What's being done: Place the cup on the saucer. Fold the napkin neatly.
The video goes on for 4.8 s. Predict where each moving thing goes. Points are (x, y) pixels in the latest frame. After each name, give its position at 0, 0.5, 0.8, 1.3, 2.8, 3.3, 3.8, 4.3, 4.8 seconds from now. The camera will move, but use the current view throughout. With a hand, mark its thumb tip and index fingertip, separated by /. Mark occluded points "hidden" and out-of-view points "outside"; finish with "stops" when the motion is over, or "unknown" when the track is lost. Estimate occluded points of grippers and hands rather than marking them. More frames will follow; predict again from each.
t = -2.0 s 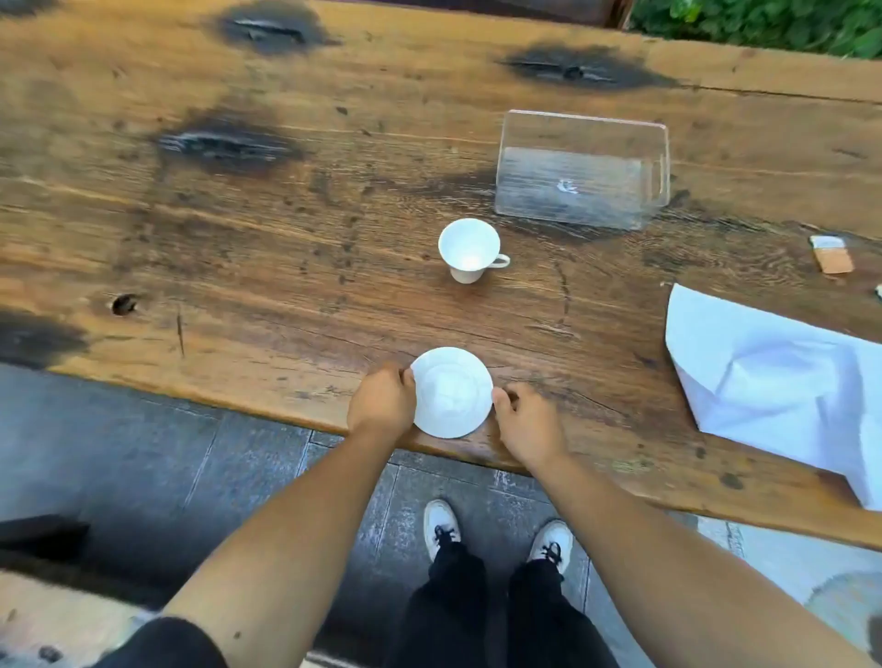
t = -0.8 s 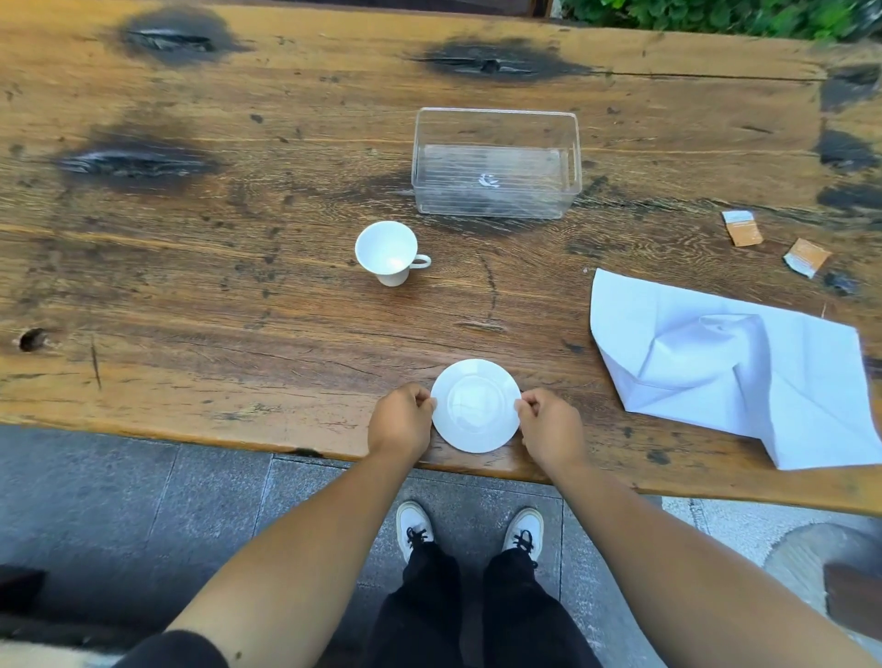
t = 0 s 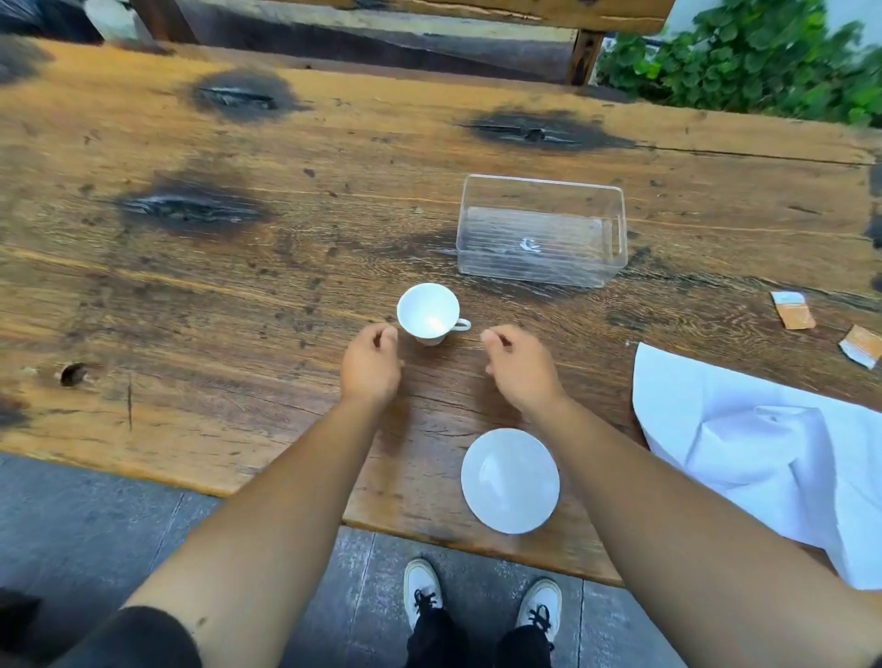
white teacup: (429, 313) (428, 312) (460, 346) (518, 479) stops
white cloth napkin: (774, 455) (774, 455) (774, 455) (774, 455) (717, 444) (751, 449) (750, 448) (786, 448) outside
left hand: (387, 328)/(398, 335) (392, 303)/(404, 309) (418, 337)/(435, 344) (476, 472)/(490, 473) (792, 507)/(777, 471) (714, 420)/(725, 421) (727, 401)/(737, 407) (805, 382)/(770, 397) outside
right hand: (488, 331)/(479, 337) (462, 305)/(455, 304) (500, 337)/(488, 340) (558, 468)/(536, 469) (812, 546)/(826, 537) outside outside outside unknown

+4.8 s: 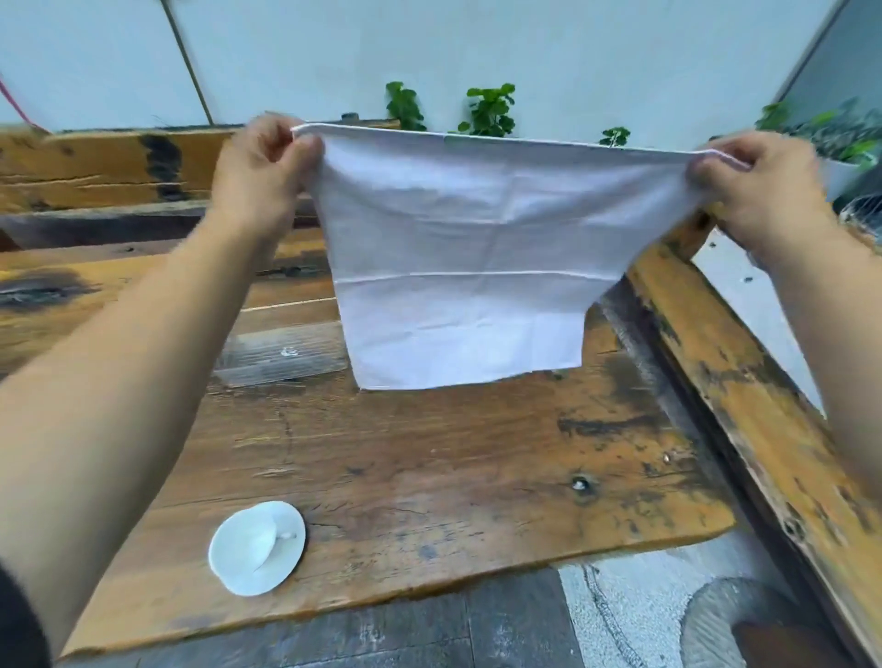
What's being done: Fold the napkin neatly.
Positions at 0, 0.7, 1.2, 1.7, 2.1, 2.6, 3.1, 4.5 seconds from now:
white cloth napkin: (482, 255) (485, 452) (485, 477) (462, 468) (463, 469) (465, 473) (475, 472) (465, 467)
left hand: (318, 141)/(321, 149) (370, 524)/(378, 537) (351, 463)/(354, 481) (355, 416)/(359, 426) (400, 440)/(387, 412) (426, 480)/(405, 446) (439, 484)/(411, 454) (443, 535)/(429, 494)
right hand: (698, 166)/(686, 159) (627, 519)/(621, 524) (609, 429)/(608, 437) (554, 399)/(559, 408) (517, 431)/(529, 404) (523, 459)/(529, 426) (576, 455)/(579, 463) (431, 469)/(433, 462)

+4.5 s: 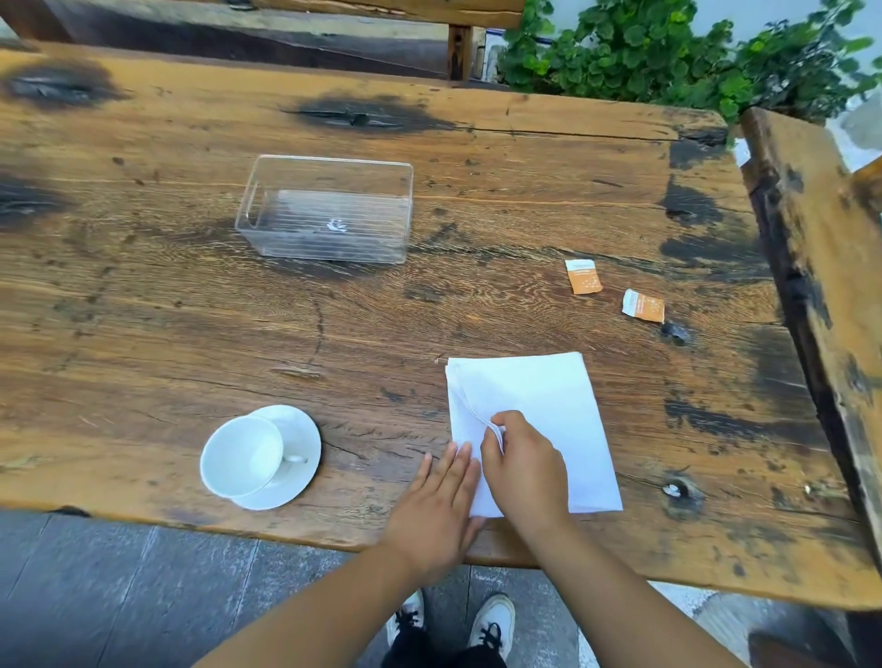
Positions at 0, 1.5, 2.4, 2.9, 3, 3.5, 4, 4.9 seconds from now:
white cloth napkin: (532, 432) (548, 456) (560, 474) (548, 449) (550, 450) (547, 446) (519, 478) (532, 489)
left hand: (486, 510)/(477, 452) (514, 516)/(523, 470) (488, 452)/(487, 457) (484, 422)/(470, 389) (505, 436)/(499, 392) (536, 477)/(517, 419) (501, 543)/(492, 492) (501, 479)/(488, 498)
right hand: (490, 428)/(493, 418) (577, 536)/(584, 503) (626, 474)/(632, 469) (613, 434)/(635, 411) (593, 442)/(618, 407) (580, 459)/(589, 408) (561, 606)/(551, 513) (565, 489)/(569, 494)

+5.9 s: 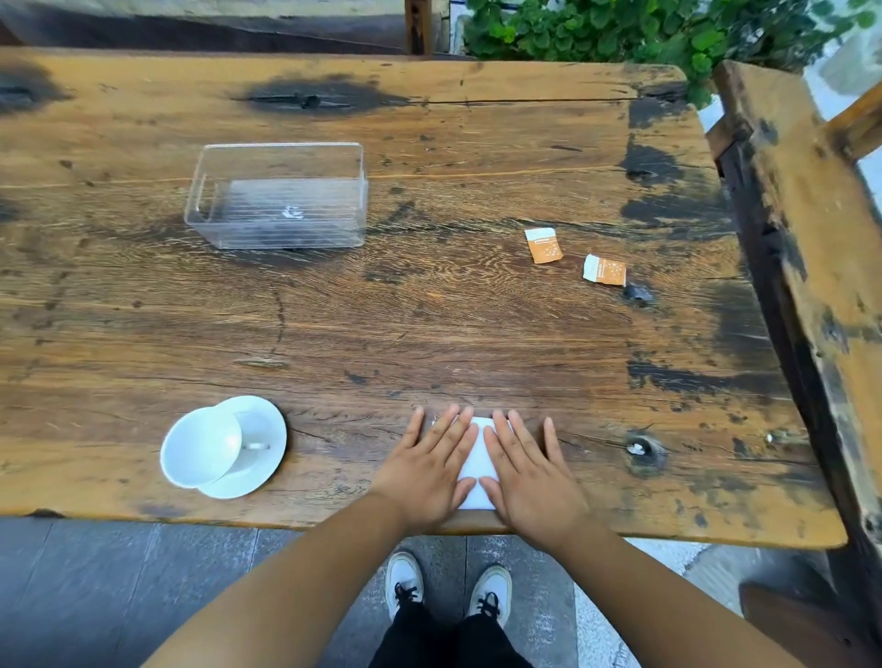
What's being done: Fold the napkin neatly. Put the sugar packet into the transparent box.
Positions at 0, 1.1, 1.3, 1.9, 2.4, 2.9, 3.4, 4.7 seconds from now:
white cloth napkin: (477, 464) (366, 451) (366, 451) (401, 464) hidden hidden hidden hidden
orange and white sugar packet: (543, 245) (543, 245) (543, 245) (543, 245) (546, 244) (540, 239) (544, 237) (288, 182)
orange and white sugar packet: (605, 271) (605, 271) (605, 271) (605, 271) (591, 275) (585, 251) (601, 261) (369, 192)
left hand: (476, 476)/(473, 419) (345, 458)/(347, 406) (356, 438)/(353, 392) (507, 267)/(498, 267) (542, 242)/(522, 249) (507, 234)/(492, 255) (526, 242)/(524, 244) (290, 190)/(275, 184)
right hand: (484, 479)/(493, 437) (368, 473)/(385, 432) (397, 428)/(412, 381) (601, 284)/(600, 266) (603, 266)/(599, 257) (585, 245)/(595, 242) (604, 253)/(614, 250) (365, 185)/(374, 186)

